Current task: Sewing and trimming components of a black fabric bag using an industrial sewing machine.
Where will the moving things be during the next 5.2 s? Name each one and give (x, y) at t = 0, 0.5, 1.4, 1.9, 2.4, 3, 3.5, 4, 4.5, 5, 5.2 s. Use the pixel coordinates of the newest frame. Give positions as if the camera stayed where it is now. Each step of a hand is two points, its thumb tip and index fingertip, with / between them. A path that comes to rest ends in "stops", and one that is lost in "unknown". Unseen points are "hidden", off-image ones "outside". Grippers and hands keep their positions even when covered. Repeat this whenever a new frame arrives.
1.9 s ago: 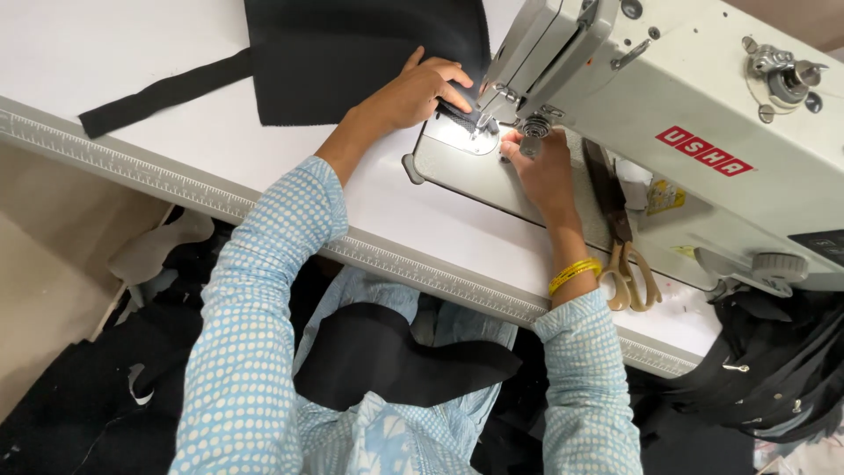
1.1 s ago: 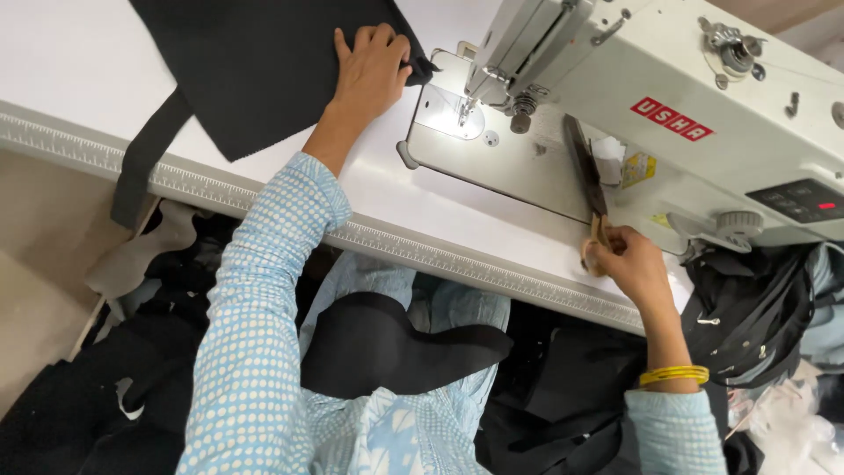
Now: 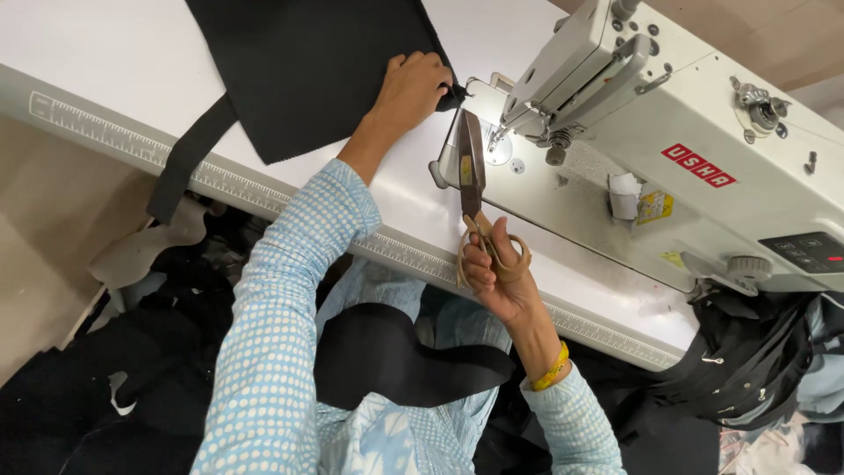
large brass-handled scissors: (473, 208) (585, 240) (610, 214) stops
black bag panel with strap and zipper: (316, 73) (218, 61) (214, 199) (215, 312) (326, 139) (309, 147) (306, 149) stops
left hand: (443, 89)/(446, 87) (351, 158)/(342, 132) outside unknown
right hand: (516, 223)/(481, 247) (572, 284)/(586, 290) (374, 242)/(391, 176) (485, 284)/(485, 266) (495, 165)/(496, 161) (489, 149)/(496, 152) (490, 144)/(497, 143) stops

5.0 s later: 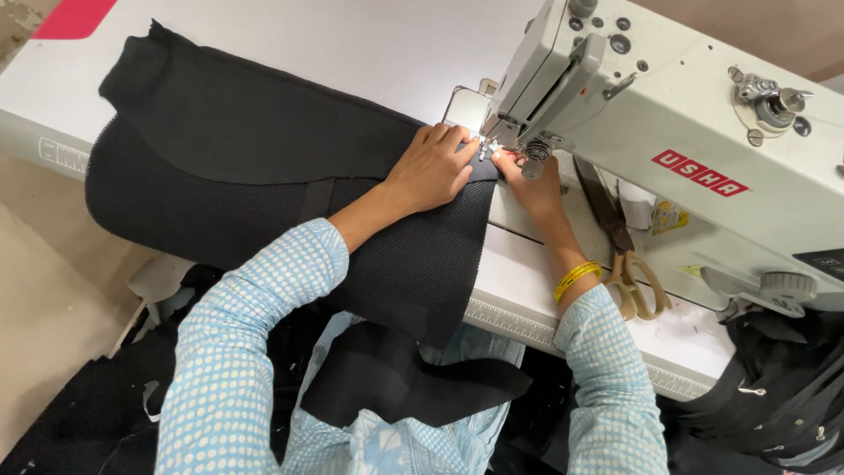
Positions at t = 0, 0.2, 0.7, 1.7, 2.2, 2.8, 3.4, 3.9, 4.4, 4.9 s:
large brass-handled scissors: (621, 243) (621, 243) (621, 243) (621, 243) (621, 243) (621, 243) (610, 208) (624, 239) (506, 304) (440, 221)
black bag panel with strap and zipper: (293, 175) (292, 176) (291, 175) (393, 70) (391, 72) (393, 65) (372, 52) (261, 75) (252, 86) (252, 89)
left hand: (468, 172)/(474, 142) (469, 172)/(475, 141) (466, 171)/(472, 140) (474, 129)/(470, 91) (475, 154)/(466, 113) (473, 140)/(468, 100) (467, 89)/(457, 56) (385, 84)/(362, 54) (403, 109)/(408, 91) (408, 115)/(407, 110)
right hand: (498, 154)/(505, 154) (497, 156)/(503, 157) (507, 155)/(528, 153) (475, 202)/(500, 200) (511, 193)/(524, 188) (508, 191)/(526, 189) (601, 240)/(608, 227) (626, 285)/(645, 266) (558, 348)/(522, 355) (475, 246)/(449, 278)

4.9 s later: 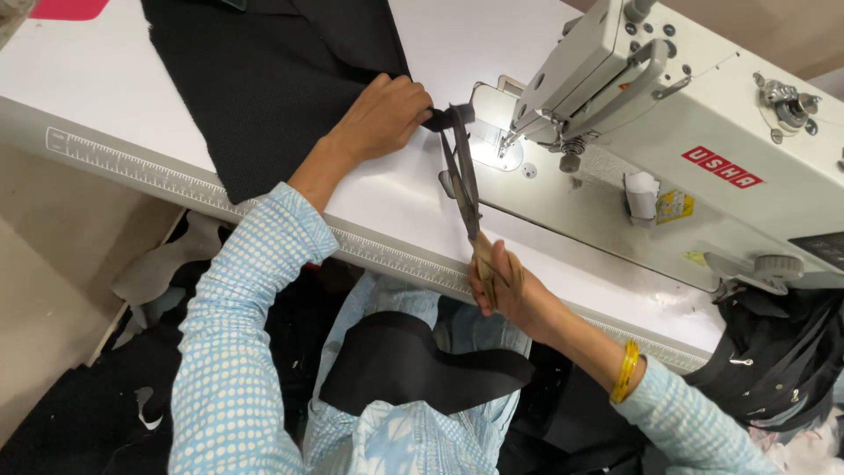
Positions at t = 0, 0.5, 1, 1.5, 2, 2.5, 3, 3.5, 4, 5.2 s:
large brass-handled scissors: (472, 218) (460, 171) (472, 190) (585, 255) (603, 201) (590, 221) stops
black bag panel with strap and zipper: (270, 86) (284, 83) (286, 86) (157, 65) (153, 35) (253, 118) (312, 139) (287, 146) (282, 140) (297, 209)
left hand: (426, 115)/(424, 110) (432, 125)/(423, 126) (431, 128)/(424, 126) (193, 132)/(170, 152) outside (305, 144)/(269, 151) (279, 175)/(276, 167) (125, 208)/(162, 195) (141, 145)/(93, 115) (169, 141)/(128, 132)
right hand: (505, 242)/(473, 273) (486, 191)/(466, 228) (485, 224)/(491, 253) (584, 303)/(592, 306) (600, 236)/(627, 227) (527, 251)/(529, 225) (334, 148)/(330, 113) (345, 145)/(355, 104) (354, 137)/(373, 97) (420, 201)/(420, 164)

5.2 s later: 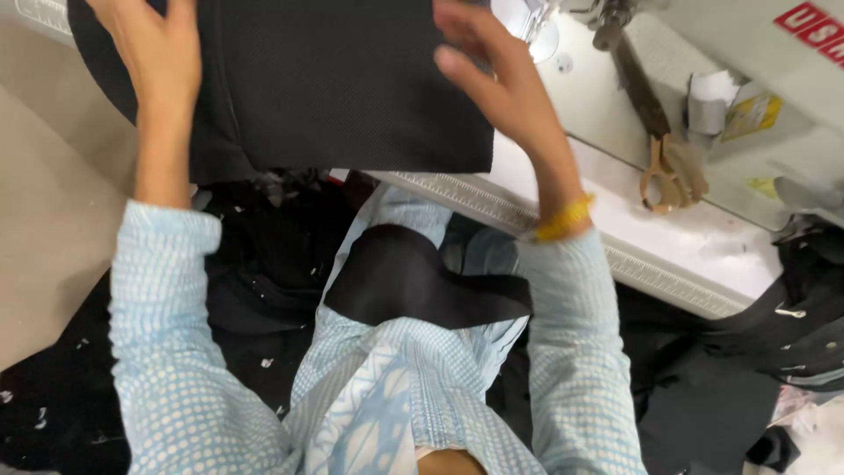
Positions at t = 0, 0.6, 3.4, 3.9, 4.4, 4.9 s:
black bag panel with strap and zipper: (316, 79) (319, 104) outside outside outside outside
curved black fabric piece: (409, 281) (422, 278) (412, 23) (420, 31) (398, 87) (419, 146)
left hand: outside (340, 208)/(345, 202) unknown
right hand: (445, 59)/(449, 17) (521, 298)/(534, 269) (478, 99)/(482, 74) (480, 108)/(483, 81) (476, 128)/(477, 111) outside

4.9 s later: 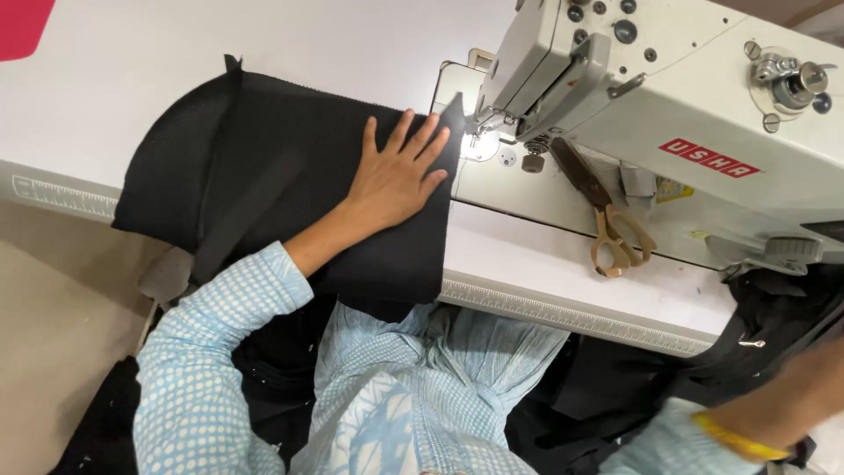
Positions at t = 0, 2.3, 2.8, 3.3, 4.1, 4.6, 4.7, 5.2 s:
black bag panel with strap and zipper: (283, 185) (287, 190) (295, 192) (297, 197) (306, 179) (310, 175) (304, 178) (288, 196)
curved black fabric piece: (402, 251) (410, 255) (410, 258) (412, 256) (423, 232) (421, 232) (414, 234) (401, 248)
left hand: (442, 174)/(443, 129) (447, 187)/(450, 143) (451, 187)/(459, 151) (450, 189)/(458, 154) (463, 172)/(467, 132) (447, 155)/(457, 116) (444, 156)/(453, 122) (439, 178)/(447, 138)

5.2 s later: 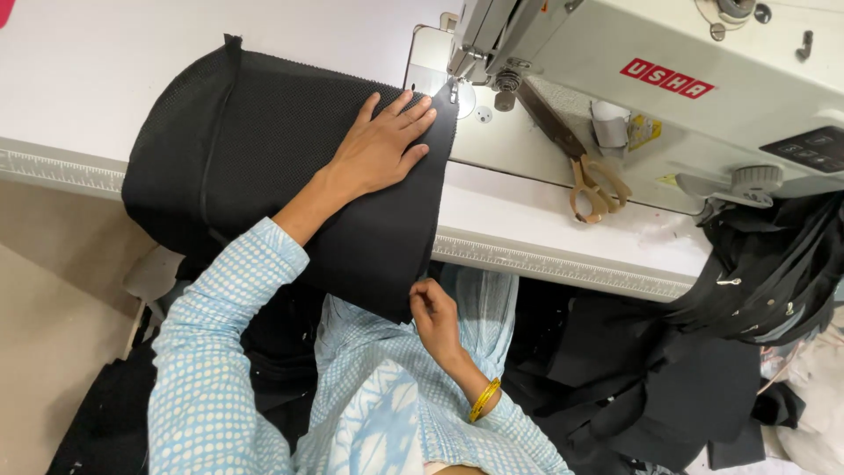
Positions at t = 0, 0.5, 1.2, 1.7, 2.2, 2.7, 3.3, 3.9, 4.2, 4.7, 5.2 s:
black bag panel with strap and zipper: (283, 172) (278, 159) (283, 132) (309, 145) (278, 132) (275, 122) (297, 130) (290, 155) stops
curved black fabric piece: (392, 224) (394, 208) (408, 182) (423, 177) (399, 176) (394, 172) (409, 174) (401, 184) stops
small black and orange label: hidden hidden hidden hidden hidden hidden (617, 121) (485, 205) (468, 219) stops
left hand: (425, 149)/(431, 112) (429, 126)/(436, 91) (443, 102)/(446, 66) (309, 164)/(295, 121) (215, 109)/(193, 80) (198, 102)/(175, 73) (201, 108)/(180, 76) (461, 235)/(463, 206) (461, 231)/(463, 205) (456, 225)/(450, 186) (460, 217)/(464, 219)
right hand: (416, 295)/(415, 291) (421, 280)/(419, 278) (486, 242)/(485, 236) (599, 132)/(614, 133) (620, 122)/(625, 126) (605, 131)/(621, 121) (627, 127)/(633, 122) (508, 210)/(509, 204) (475, 233)/(481, 212) (469, 238)/(480, 216) (466, 238)/(476, 221)

